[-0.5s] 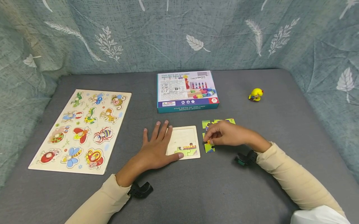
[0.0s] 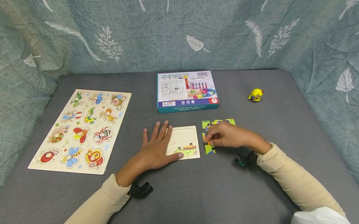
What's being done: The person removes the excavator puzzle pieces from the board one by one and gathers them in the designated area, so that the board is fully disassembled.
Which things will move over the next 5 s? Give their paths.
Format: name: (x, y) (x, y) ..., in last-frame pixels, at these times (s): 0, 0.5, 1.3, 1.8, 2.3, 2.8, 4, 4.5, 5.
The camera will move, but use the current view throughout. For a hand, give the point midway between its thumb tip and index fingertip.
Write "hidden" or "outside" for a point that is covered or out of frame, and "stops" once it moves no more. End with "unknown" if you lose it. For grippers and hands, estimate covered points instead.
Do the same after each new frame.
right hand: (201, 143) (201, 139) (193, 138) (187, 138) (178, 141) (174, 142) (173, 143) (174, 147) (174, 146)

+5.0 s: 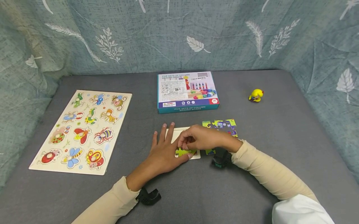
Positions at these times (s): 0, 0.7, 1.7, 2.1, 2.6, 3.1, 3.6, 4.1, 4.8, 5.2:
lime green puzzle edge piece: (183, 151) (189, 147) (208, 143) (215, 143) (222, 145) (223, 148) stops
right hand: (175, 147) (180, 141) (198, 137) (205, 138) (211, 139) (213, 143) (213, 142) (210, 138) (192, 139) (188, 142)

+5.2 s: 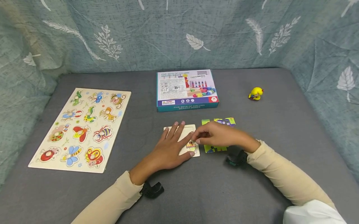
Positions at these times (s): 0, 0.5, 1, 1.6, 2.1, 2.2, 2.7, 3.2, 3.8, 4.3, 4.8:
puzzle corner piece with striped barrier: (191, 147) (191, 147) (191, 146) (191, 147) (191, 147) (191, 147) (192, 147) (198, 145) (212, 141) (221, 141) (229, 142)
right hand: (188, 141) (185, 142) (184, 139) (183, 142) (184, 145) (184, 145) (184, 143) (190, 140) (204, 136) (212, 136) (219, 136)

